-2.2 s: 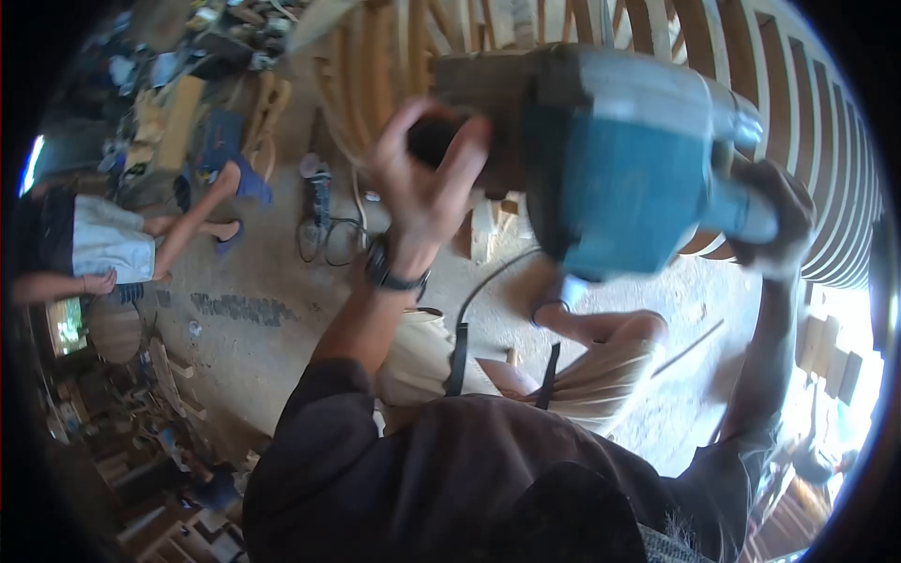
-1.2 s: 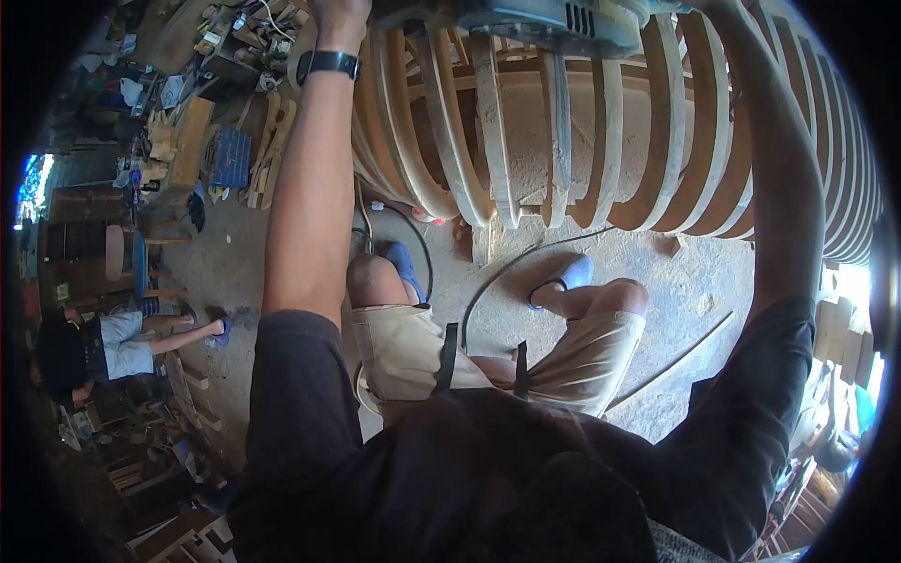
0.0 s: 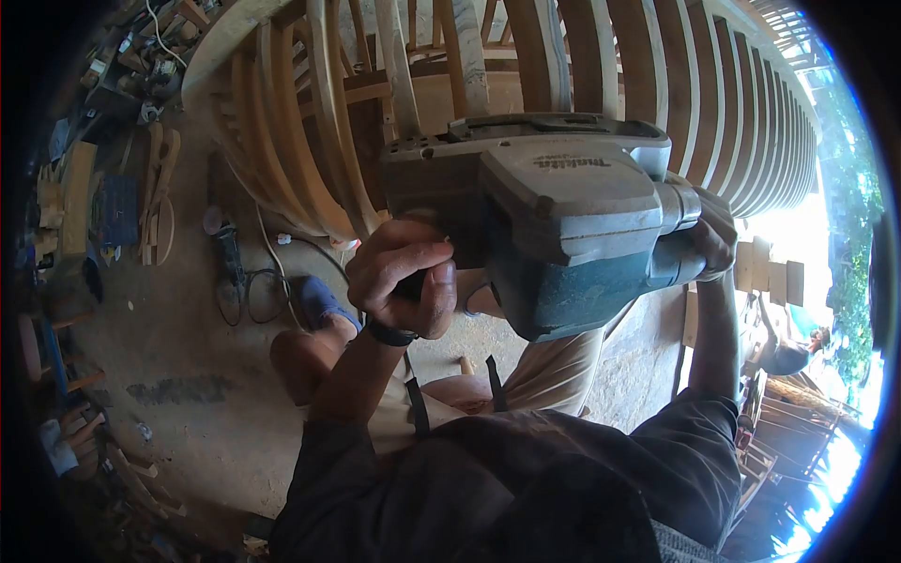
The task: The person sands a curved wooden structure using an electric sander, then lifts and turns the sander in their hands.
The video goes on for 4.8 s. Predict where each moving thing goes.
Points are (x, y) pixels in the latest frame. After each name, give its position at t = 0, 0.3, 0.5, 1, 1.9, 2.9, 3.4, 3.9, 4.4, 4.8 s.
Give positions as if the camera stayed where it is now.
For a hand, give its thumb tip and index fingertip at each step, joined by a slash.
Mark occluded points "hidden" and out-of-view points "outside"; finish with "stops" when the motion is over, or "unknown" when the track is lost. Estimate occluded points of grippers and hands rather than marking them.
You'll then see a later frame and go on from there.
teal and grey electric belt sander: (549, 218) (561, 196) (566, 131) (572, 149) (598, 88) (617, 115) (641, 204) (545, 68) (588, 238) (587, 92)
left hand: (442, 259)/(438, 243) (433, 220)/(425, 199) (402, 72)/(411, 57) (381, 120)/(398, 119) outside/(389, 5) (377, 6)/(395, 9) (504, 207)/(489, 187) outside (413, 267)/(399, 242) outside/(350, 8)
right hand: (657, 252)/(674, 201) (672, 224)/(690, 176) (684, 133)/(702, 78) (675, 175)/(690, 124) (698, 113)/(712, 81) (710, 144)/(721, 114) (691, 244)/(711, 213) (670, 142)/(688, 116) (661, 248)/(674, 250) (688, 108)/(706, 95)

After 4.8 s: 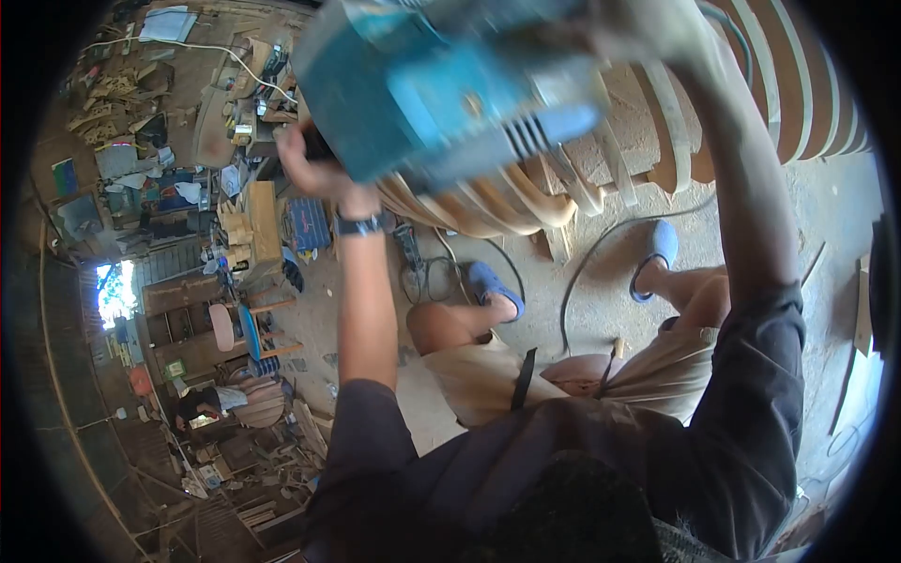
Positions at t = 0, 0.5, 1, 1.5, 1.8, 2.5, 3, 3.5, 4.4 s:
teal and grey electric belt sander: (443, 87) (512, 150) (503, 169) (506, 166) (507, 163) (473, 168) (429, 67) (495, 171) (476, 175)
left hand: (292, 139)/(310, 130) (361, 203)/(372, 192) (380, 218)/(388, 204) unknown
right hand: (560, 11)/outside (653, 147)/(668, 102) (654, 140)/(674, 108) unknown

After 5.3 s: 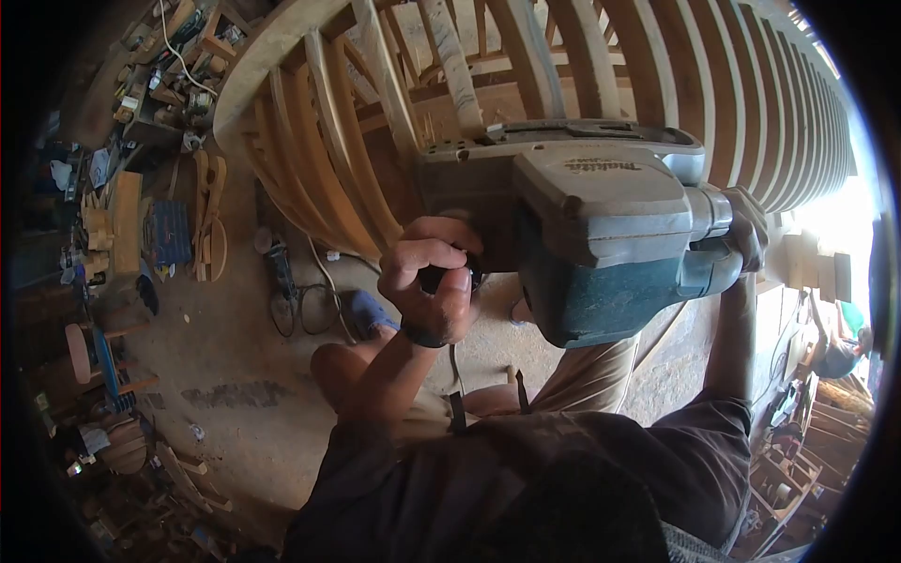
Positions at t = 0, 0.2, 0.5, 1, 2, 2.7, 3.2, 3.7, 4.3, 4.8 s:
teal and grey electric belt sander: (577, 225) (548, 221) (547, 176) (532, 114) (577, 262) (589, 222) (570, 215) (561, 264) (553, 300) (532, 309)
left hand: (455, 274)/(441, 253) (401, 276)/(390, 259) (347, 203)/(351, 180) (292, 64)/(312, 50) (438, 293)/(435, 275) (393, 229)/(402, 215) (392, 247)/(389, 226) unknown
right hand: (694, 224)/(722, 219) (675, 203)/(700, 198) (684, 179)/(703, 151) (675, 91)/(687, 47) (687, 237)/(700, 235) (693, 216)/(714, 188) (685, 202)/(705, 172) unknown

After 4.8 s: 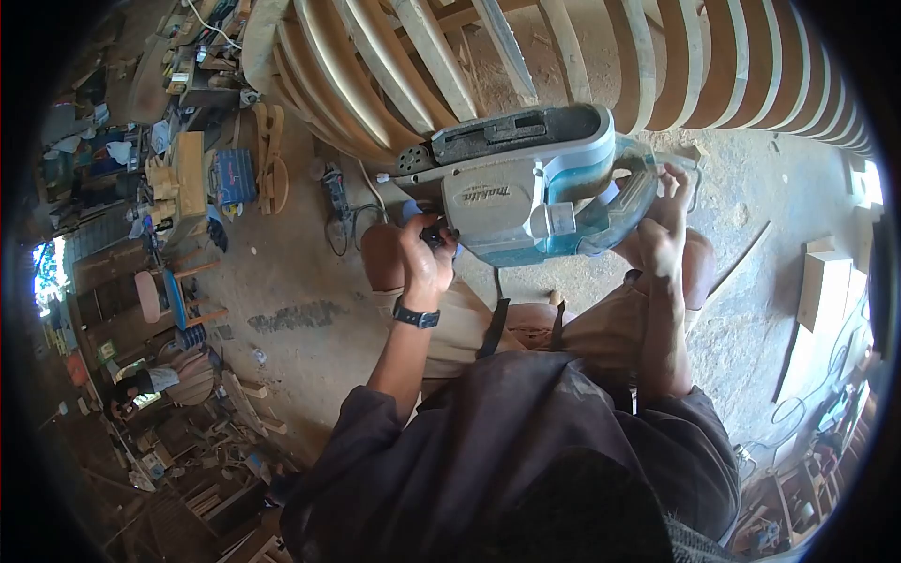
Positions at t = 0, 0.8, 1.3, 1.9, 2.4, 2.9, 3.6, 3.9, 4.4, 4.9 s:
teal and grey electric belt sander: (518, 189) (537, 203) (538, 208) (535, 213) (535, 219) (531, 219) (534, 220) (532, 220) stops
left hand: (420, 214)/(424, 216) (479, 233)/(485, 230) (485, 229)/(491, 227) (476, 225)/(486, 221) (473, 235)/(482, 230) (474, 240)/(479, 235) (475, 241)/(481, 232) (472, 237)/(480, 232) (462, 227)/(471, 226) (451, 213)/(468, 219)
right hand: (624, 217)/(655, 164) (643, 163)/(619, 162) (638, 157)/(620, 158) (632, 170)/(617, 168) (628, 195)/(623, 191) (619, 203)/(617, 196) (630, 187)/(616, 182) (621, 190)/(615, 183) (616, 191)/(610, 185) (615, 201)/(607, 200)

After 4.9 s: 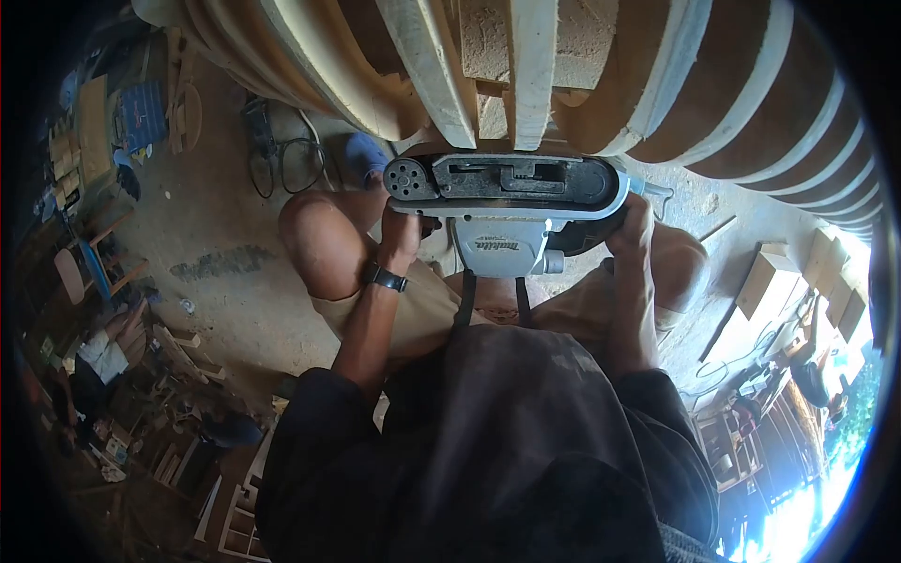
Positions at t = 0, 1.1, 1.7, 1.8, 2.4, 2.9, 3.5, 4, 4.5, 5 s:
teal and grey electric belt sander: (507, 205) (493, 200) (490, 198) (492, 202) (482, 195) (493, 201) (483, 201) (479, 198) stops
left hand: (412, 185)/(430, 188) (394, 184)/(418, 199) (390, 185)/(413, 196) (392, 189)/(415, 200) (391, 175)/(412, 174) (388, 186)/(412, 203) (373, 181)/(404, 200) (376, 176)/(406, 189) (380, 174)/(405, 176) (383, 173)/(404, 172)
right hand: (611, 196)/(601, 190) (610, 192)/(599, 195) (598, 200)/(592, 199) (611, 195)/(603, 194) (590, 181)/(589, 177) (615, 194)/(603, 191) (614, 175)/(596, 180) (608, 180)/(593, 174) (602, 170)/(584, 163) (605, 174)/(588, 163)

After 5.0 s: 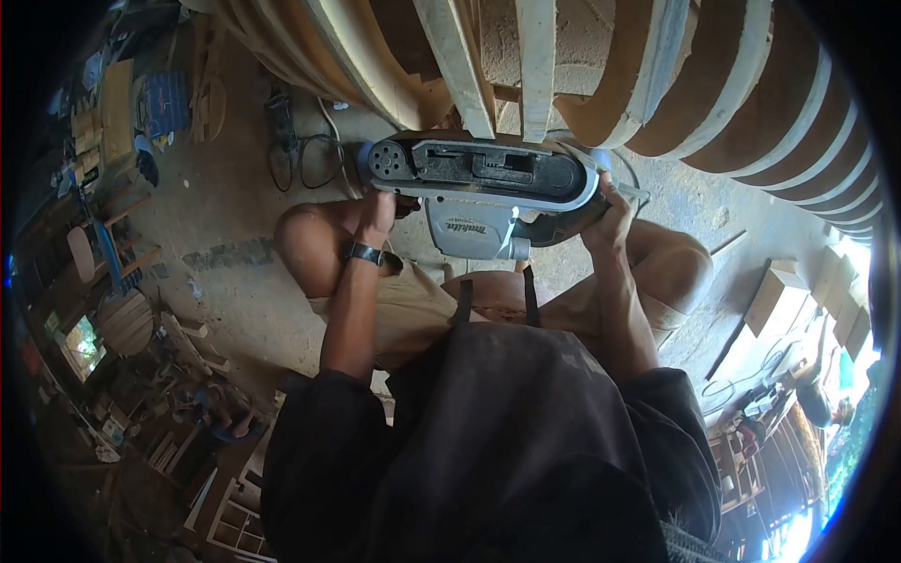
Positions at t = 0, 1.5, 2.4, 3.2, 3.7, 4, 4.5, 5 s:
left hand: (390, 168)/(412, 168) (385, 171)/(409, 167) (388, 178)/(401, 171) (408, 179)/(421, 171) (416, 187)/(432, 182) (420, 196)/(432, 188) (413, 187)/(430, 183) (411, 179)/(430, 178)
right hand: (608, 175)/(592, 164) (608, 154)/(597, 154) (613, 174)/(599, 166) (615, 171)/(594, 160) (621, 163)/(596, 151) (624, 162)/(593, 148) stops

